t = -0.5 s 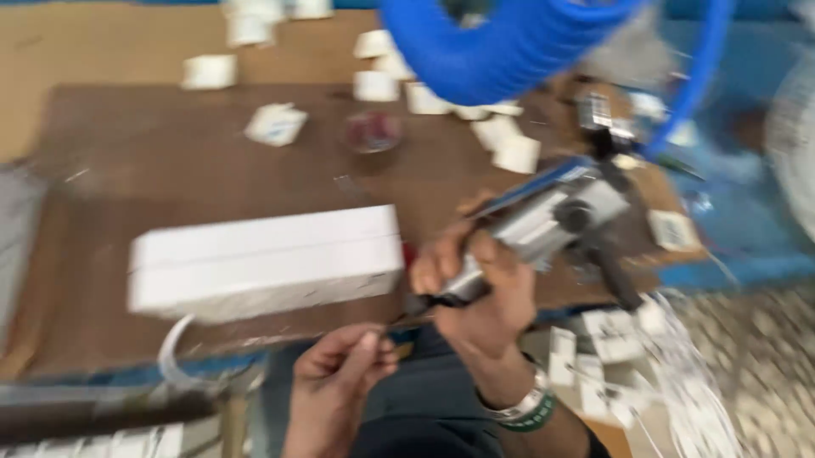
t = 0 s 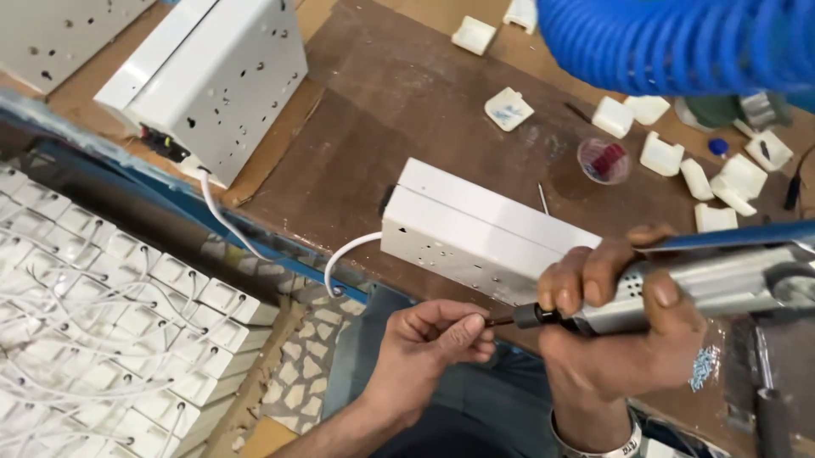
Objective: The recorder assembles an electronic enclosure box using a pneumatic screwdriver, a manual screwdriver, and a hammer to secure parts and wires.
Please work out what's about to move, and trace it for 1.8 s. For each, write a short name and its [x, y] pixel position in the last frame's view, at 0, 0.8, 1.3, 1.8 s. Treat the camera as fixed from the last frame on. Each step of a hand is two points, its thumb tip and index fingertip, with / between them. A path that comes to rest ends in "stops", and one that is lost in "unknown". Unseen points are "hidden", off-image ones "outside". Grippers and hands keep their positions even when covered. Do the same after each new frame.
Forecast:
silver pneumatic screwdriver: [707, 288] [632, 160] [539, 58] [536, 51]
left hand: [470, 318]/[482, 313] [441, 249]/[416, 192] [452, 219]/[396, 137] [461, 195]/[433, 175]
right hand: [660, 283]/[634, 251] [575, 156]/[553, 115] [483, 74]/[479, 50] [473, 73]/[470, 51]

